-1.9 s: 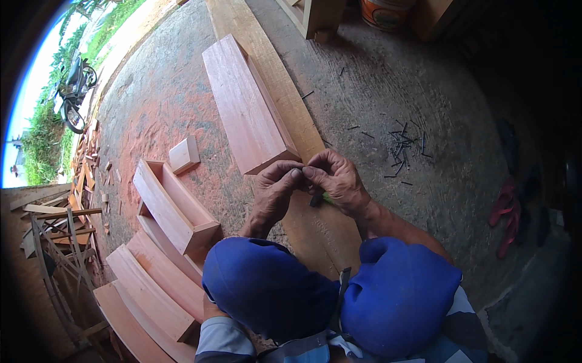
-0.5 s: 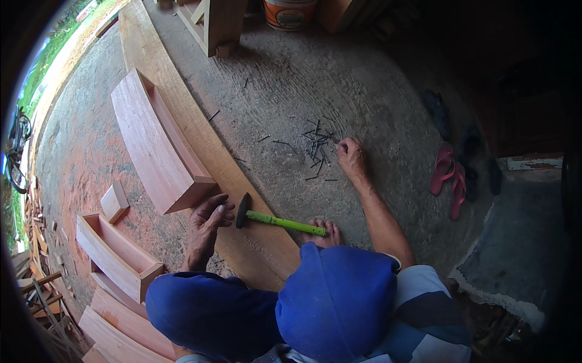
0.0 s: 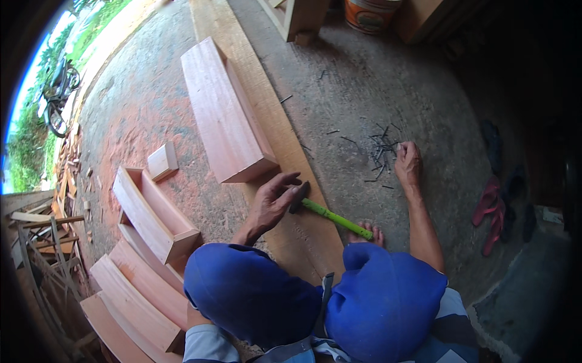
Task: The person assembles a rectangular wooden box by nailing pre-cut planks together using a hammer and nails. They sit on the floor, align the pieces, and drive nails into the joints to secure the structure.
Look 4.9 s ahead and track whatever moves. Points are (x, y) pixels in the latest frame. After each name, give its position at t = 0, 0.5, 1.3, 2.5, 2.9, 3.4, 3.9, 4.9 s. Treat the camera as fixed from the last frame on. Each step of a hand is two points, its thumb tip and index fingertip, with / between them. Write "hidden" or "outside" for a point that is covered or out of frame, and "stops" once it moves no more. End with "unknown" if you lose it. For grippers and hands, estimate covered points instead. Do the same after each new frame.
rectangular wooden box: (226, 114) (226, 114) (223, 109) (224, 108) (226, 109) (232, 103) (224, 110) (222, 106)
green-handled hammer: (327, 214) (310, 205) (313, 156) (271, 138) (280, 51) (298, 87) (265, 130) (290, 193)
small dark nail: (398, 144) (359, 145) (236, 154) (239, 156) (241, 163) (241, 163) (241, 163) hidden
left hand: (298, 190)/(301, 175) (268, 194)/(268, 184) (253, 150)/(252, 146) (254, 149)/(254, 138) (245, 134)/(248, 119) (251, 131)/(255, 116) (248, 133)/(251, 119) (247, 137)/(247, 121)
right hand: (395, 149)/(397, 149) (302, 199)/(304, 188) (333, 179)/(322, 151) (312, 156)/(281, 125) (308, 132)/(284, 71) (336, 140)/(322, 87) (312, 145)/(280, 109) (319, 207)/(296, 183)

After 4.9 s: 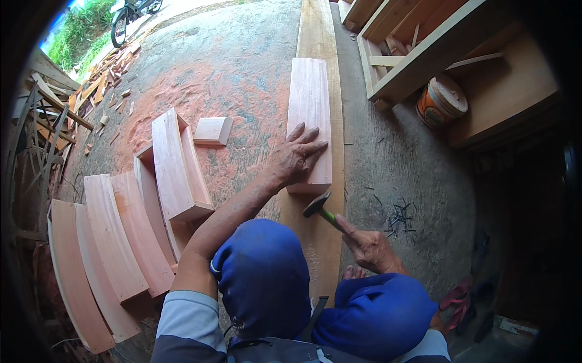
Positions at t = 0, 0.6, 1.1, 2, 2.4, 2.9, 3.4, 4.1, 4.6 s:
green-handled hammer: (333, 220) (332, 253) (332, 253) (332, 253) (332, 246) (355, 214) (332, 167) (342, 137) (321, 163)
small dark nail: hidden hidden (411, 220) (327, 210) (297, 152) (306, 162) (305, 160) (306, 163) (301, 160)
left hand: (317, 159)/(323, 147) (306, 185)/(317, 171) (310, 174)/(321, 162) (324, 219)/(330, 212) (294, 160)/(297, 157) (302, 167)/(304, 164) (301, 166)/(303, 161) (301, 168)/(304, 163) (298, 157)/(301, 152)
right hand: (347, 241)/(341, 214) (349, 253)/(349, 245) (411, 227)/(412, 221) (333, 213)/(333, 212) (334, 256)/(339, 237) (358, 232)/(356, 219) (353, 192)/(345, 160) (351, 176)/(342, 141) (345, 189)/(335, 156)

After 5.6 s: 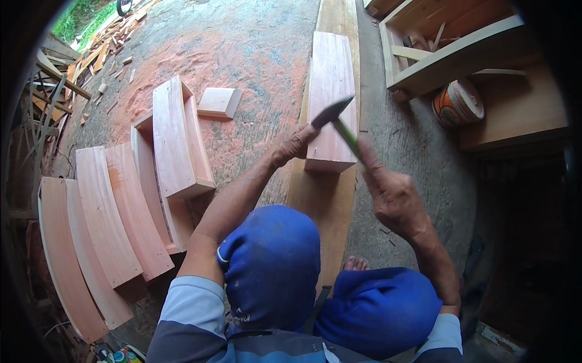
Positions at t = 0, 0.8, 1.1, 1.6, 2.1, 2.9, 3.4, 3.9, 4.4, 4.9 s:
rectangular wooden box: (331, 99) (334, 98) (332, 98) (337, 108) (357, 130) (360, 130) (311, 128) (322, 127) (332, 123) (326, 114)
green-handled hammer: (348, 137) (404, 138) (346, 152) (350, 235) (357, 244) stops
left hand: (322, 125)/(325, 138) (322, 120)/(325, 139) (320, 124)/(322, 141) (320, 174)/(318, 163) (344, 201)/(346, 188) (340, 167)/(337, 140) (282, 158)/(285, 156) (294, 153)/(302, 158) (314, 129)/(321, 140) (308, 112)/(309, 121)
right hand: (368, 177)/(365, 142) (375, 180)/(375, 141) (365, 189)/(362, 156) (359, 242)/(361, 228) (375, 169)/(366, 168) (364, 184)/(370, 174) (331, 178)/(339, 151) (348, 174)/(347, 153) (382, 178)/(384, 169) (401, 232)/(403, 228)

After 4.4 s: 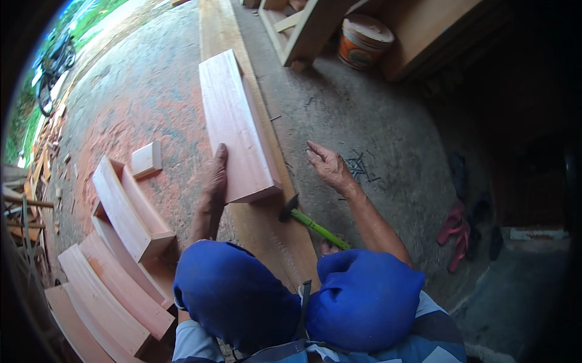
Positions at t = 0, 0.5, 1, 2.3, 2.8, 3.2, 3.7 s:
small dark nail: hidden hidden hidden (362, 166) (362, 159) (287, 179) (254, 157)
left hand: (222, 144)/(237, 149) (212, 132)/(221, 139) (214, 139)/(226, 140) (215, 140)/(219, 138) (255, 159)/(257, 143) (272, 189)/(283, 177) (252, 161)/(253, 155)
right hand: (310, 154)/(312, 144) (365, 191)/(366, 187) (366, 187)/(366, 182) (359, 171)/(361, 172) (350, 169)/(352, 169) (290, 185)/(292, 182) (308, 233)/(313, 222)

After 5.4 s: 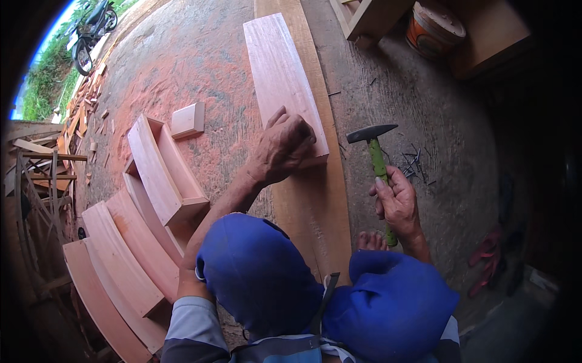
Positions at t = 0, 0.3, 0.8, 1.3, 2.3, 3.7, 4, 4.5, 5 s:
green-handled hammer: (378, 165) (387, 159) (380, 163) (364, 156) (342, 142) (340, 137) (350, 145) (372, 118) (329, 212)
small dark nail: hidden (288, 137) (298, 142) (311, 141) (310, 149) (304, 152) (304, 152) hidden hidden
left hand: (310, 144)/(308, 138) (305, 133)/(309, 125) (311, 137)/(313, 135) (318, 146)/(316, 138) (320, 146)/(319, 138) (287, 116)/(270, 104) (298, 114)/(280, 102) (292, 116)/(274, 105) (294, 110)/(281, 100)
right hand: (376, 180)/(372, 173) (390, 176)/(384, 162) (387, 189)/(383, 165) (384, 188)/(377, 149) (379, 170)/(357, 134) (375, 168)/(361, 125) (372, 170)/(359, 131) (387, 173)/(398, 124) (343, 231)/(337, 202)

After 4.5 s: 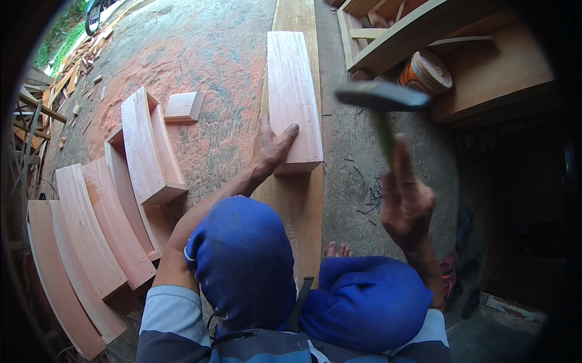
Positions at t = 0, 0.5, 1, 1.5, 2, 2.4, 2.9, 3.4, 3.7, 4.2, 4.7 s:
green-handled hammer: (387, 134) (314, 217) (317, 230) (317, 230) (317, 230) (317, 230) (317, 230) (307, 227) (320, 211) (326, 140) (305, 116)
small dark nail: hidden hidden hidden hidden hidden (386, 195) (329, 194) (284, 127) stops
left hand: (296, 126)/(280, 113) (300, 121)/(288, 110) (282, 126)/(274, 106) (273, 141)/(277, 121) (270, 141)/(271, 122) (274, 147)/(265, 122) (317, 204)/(328, 192) (278, 131)/(281, 128) stops
right hand: (381, 182)/(400, 144) (322, 238)/(320, 211) (360, 218)/(360, 215) (383, 204)/(385, 199) (382, 214)/(382, 210) (386, 197)/(389, 196) (329, 196)/(329, 191) (312, 237)/(313, 223) (323, 225)/(325, 217) (343, 175)/(340, 138) (333, 155)/(325, 116)

